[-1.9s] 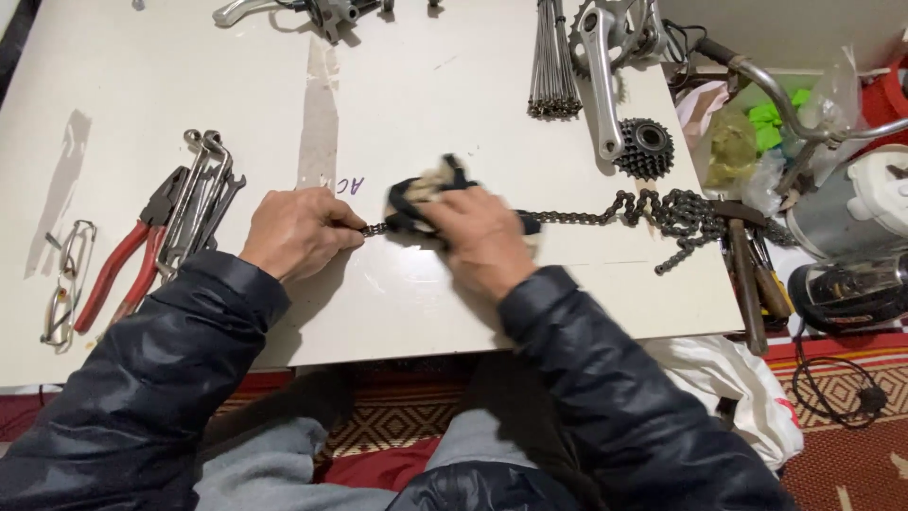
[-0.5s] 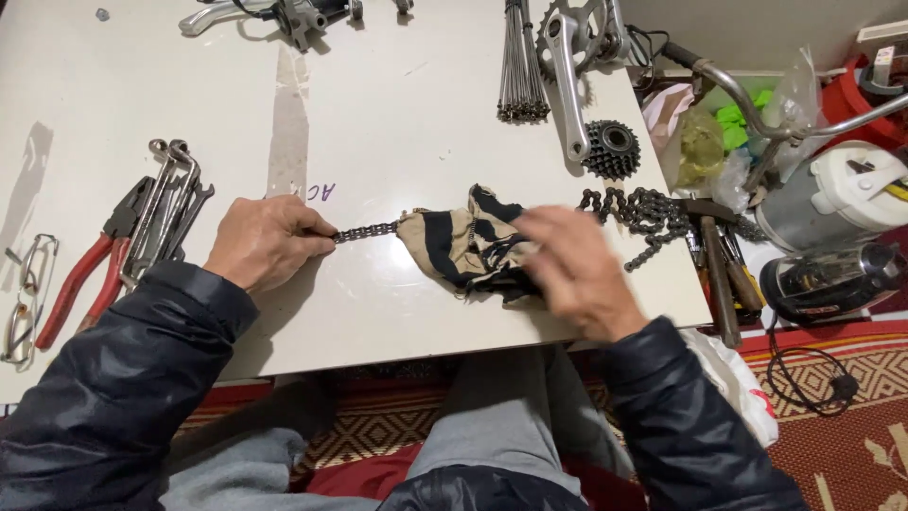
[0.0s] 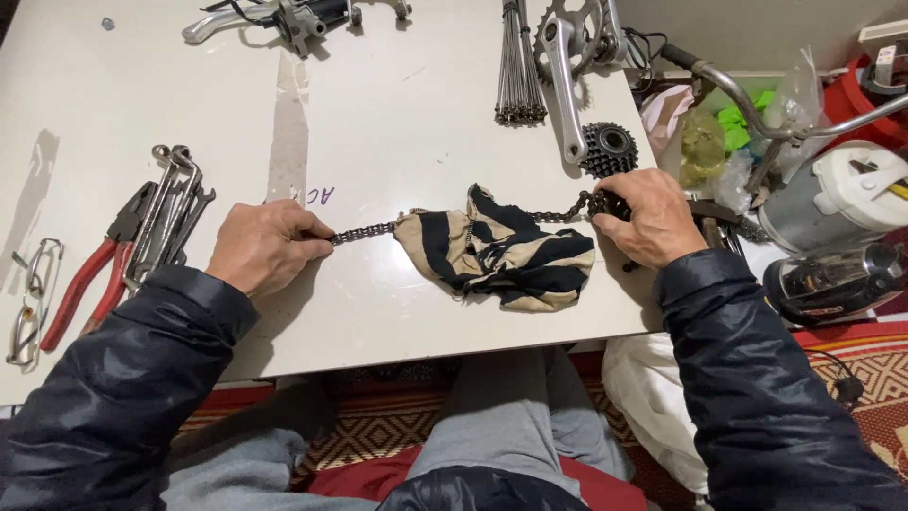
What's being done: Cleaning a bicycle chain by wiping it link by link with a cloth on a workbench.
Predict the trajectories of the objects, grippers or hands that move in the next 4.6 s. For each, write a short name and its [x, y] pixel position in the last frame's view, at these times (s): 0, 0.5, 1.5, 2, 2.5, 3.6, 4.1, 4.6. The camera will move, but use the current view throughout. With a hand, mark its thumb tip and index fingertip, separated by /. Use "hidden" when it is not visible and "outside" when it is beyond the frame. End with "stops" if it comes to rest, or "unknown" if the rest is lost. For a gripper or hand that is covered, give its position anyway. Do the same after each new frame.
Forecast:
dark metal bicycle chain: [556, 216] [538, 212] [509, 208] [508, 212] [545, 214] [551, 219] [565, 220] [559, 215]
black and beige striped cloth: [492, 253] [492, 253] [457, 244] [452, 245] stops
left hand: [329, 241]/[332, 234] [341, 234]/[337, 223] [340, 183]/[346, 169] [332, 221]/[335, 208] [332, 238]/[326, 229] [317, 237]/[309, 232] stops
right hand: [597, 215]/[599, 187] [566, 211]/[550, 194] [551, 215]/[533, 200] [572, 212]/[568, 196] [634, 183]/[635, 182] [664, 260]/[671, 227] [712, 231]/[721, 205] [678, 288]/[678, 268]

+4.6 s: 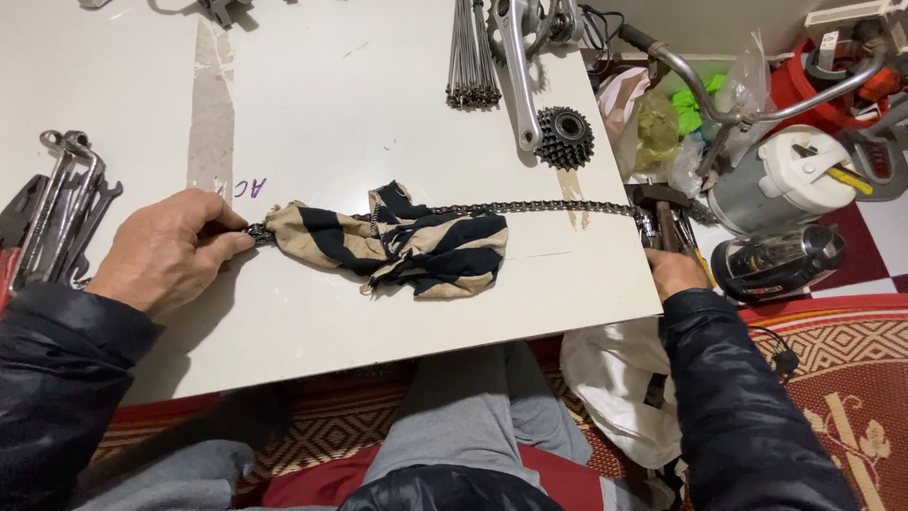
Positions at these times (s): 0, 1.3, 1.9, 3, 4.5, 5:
dark metal bicycle chain: [518, 206] [378, 224] [497, 216] [390, 229] [480, 223] [329, 234]
black and beige striped cloth: [393, 244] [492, 196] [419, 212] [466, 215] [376, 217] [370, 215]
left hand: [246, 240]/[238, 232] [255, 241]/[247, 225] [253, 244]/[246, 232] [255, 242]/[253, 232] [204, 236]/[208, 230] [162, 177]/[173, 155]
right hand: [635, 275]/[635, 255] [523, 197]/[535, 166] [390, 270]/[388, 210] [507, 224]/[489, 206] [403, 238]/[383, 225] [403, 240]/[384, 222]

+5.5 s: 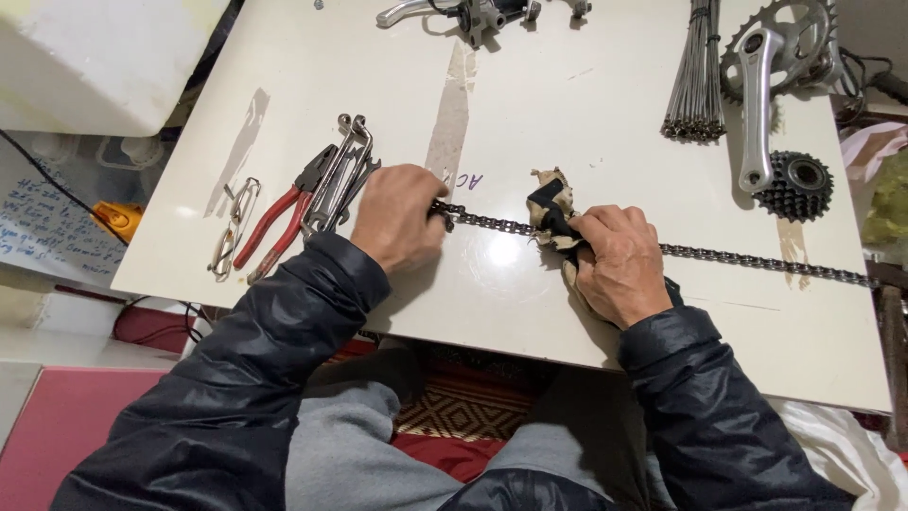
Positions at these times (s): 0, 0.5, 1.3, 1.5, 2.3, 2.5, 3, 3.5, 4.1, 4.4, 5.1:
dark metal bicycle chain: [522, 229] [642, 246] [587, 239] [641, 246] [647, 248] [564, 240] [600, 244] [616, 253] [556, 241] [571, 246] [680, 261]
black and beige striped cloth: [559, 220] [547, 216] [637, 224] [537, 214] [558, 217] [615, 235] [697, 233] [764, 325] [626, 248] [640, 250] [579, 241]
left hand: [437, 219]/[444, 195] [484, 221]/[480, 219] [482, 220]/[481, 220] [480, 224]/[479, 219] [480, 223]/[480, 221] [477, 227]/[477, 223] [546, 247]/[535, 218] [575, 252]/[570, 245] [531, 243]/[526, 235] [528, 243]/[521, 238] [525, 248]/[518, 245]
right hand: [586, 251]/[570, 230] [547, 243]/[538, 219] [649, 251]/[634, 217] [550, 241]/[527, 227] [564, 245]/[546, 233] [650, 263]/[622, 242] [720, 275]/[715, 249] [789, 307]/[800, 283] [647, 266]/[626, 232] [669, 280]/[654, 244] [594, 272]/[568, 248]

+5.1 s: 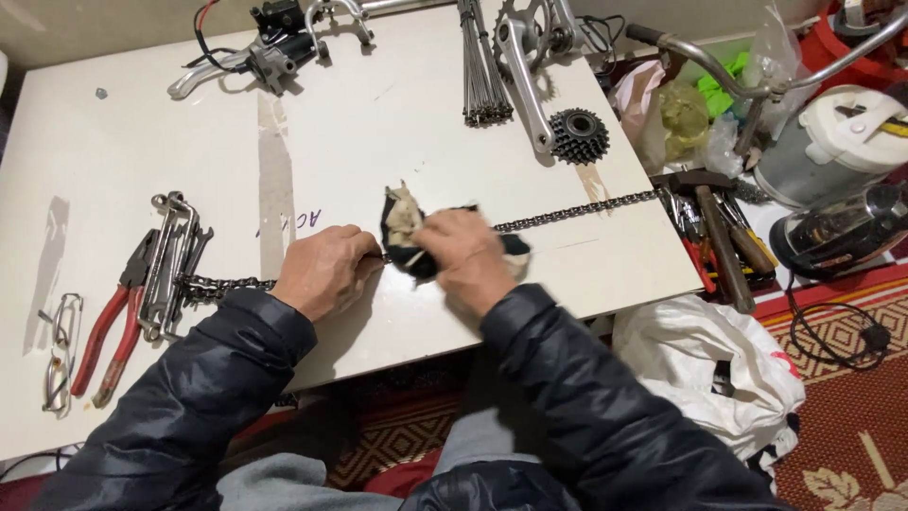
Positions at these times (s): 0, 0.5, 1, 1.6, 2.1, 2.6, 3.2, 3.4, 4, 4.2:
dark metal bicycle chain: [511, 226] [428, 246] [438, 240] [405, 221] [409, 255] [415, 259] [383, 274] [414, 267] [405, 269] [410, 264]
black and beige striped cloth: [418, 238] [535, 211] [530, 208] [527, 210] [509, 210] [480, 231] [434, 241] [495, 233] [465, 237] [496, 232]
left hand: [379, 262]/[372, 261] [376, 258]/[373, 258] [423, 256]/[414, 238] [368, 228]/[365, 224] [343, 268]/[339, 255] [380, 273]/[371, 265] stops
right hand: [443, 261]/[411, 248] [577, 230]/[558, 201] [574, 226]/[555, 205] [574, 225]/[554, 202] [556, 225]/[528, 200] [488, 246]/[460, 236] [446, 274]/[412, 252] [520, 260]/[480, 235] [458, 268]/[430, 253] [511, 266]/[478, 245]

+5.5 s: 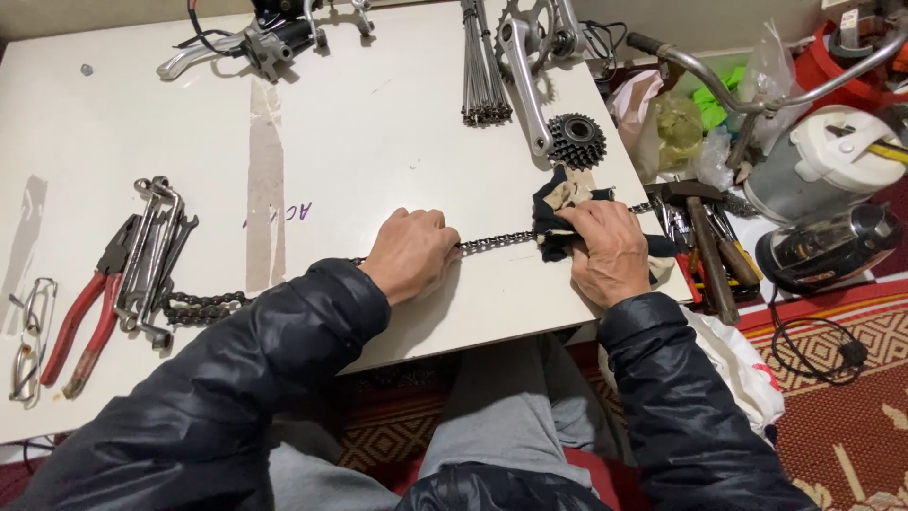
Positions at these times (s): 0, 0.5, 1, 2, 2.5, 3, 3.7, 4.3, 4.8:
dark metal bicycle chain: [471, 246] [418, 245] [397, 267] [406, 267] [474, 251] [453, 264] [421, 268] [395, 265] [443, 253]
black and beige striped cloth: [572, 210] [480, 236] [561, 218] [566, 212] [589, 207] [514, 229] [543, 226] [574, 215] [511, 229]
left hand: [455, 253]/[448, 250] [399, 251]/[394, 248] [363, 270]/[359, 270] [378, 265]/[374, 260] [455, 256]/[454, 250] [431, 268]/[430, 265] [391, 286]/[391, 269] [344, 276]/[354, 266] [428, 258]/[427, 247]
right hand: [578, 239]/[556, 214] [498, 300]/[462, 224] [587, 246]/[553, 218] [595, 242]/[580, 209] [622, 229]/[610, 198] [521, 256]/[497, 221] [545, 250]/[526, 222] [596, 242]/[586, 216] [519, 254]/[499, 237]

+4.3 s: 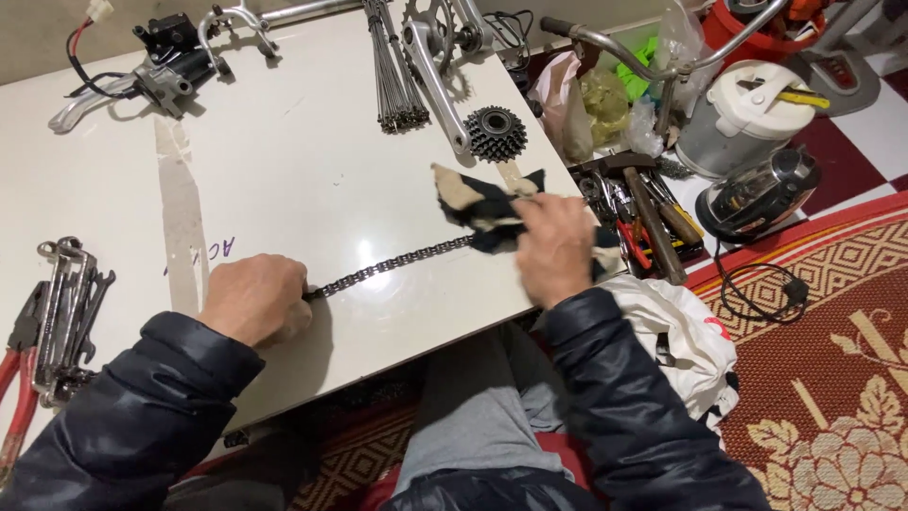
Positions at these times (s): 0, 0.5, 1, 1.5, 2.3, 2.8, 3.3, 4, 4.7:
dark metal bicycle chain: [333, 288] [381, 267] [370, 276] [368, 267] [369, 274] [367, 274] [365, 272] [370, 280] [506, 221]
black and beige striped cloth: [504, 209] [441, 234] [436, 232] [534, 215] [542, 218] [529, 221] [537, 209] [433, 255] [417, 254]
left hand: [280, 308]/[291, 297] [365, 276]/[364, 264] [352, 285]/[352, 273] [345, 276]/[347, 271] [344, 283]/[343, 278] [341, 283]/[338, 277] [341, 284]/[348, 280] [356, 284]/[364, 275] [362, 284]/[369, 279]
right hand: [530, 232]/[515, 208] [454, 256]/[431, 243] [457, 261]/[437, 239] [575, 238]/[556, 212] [587, 243]/[568, 216] [570, 249]/[551, 222] [581, 228]/[564, 199] [450, 280]/[417, 260] [419, 268]/[384, 252]

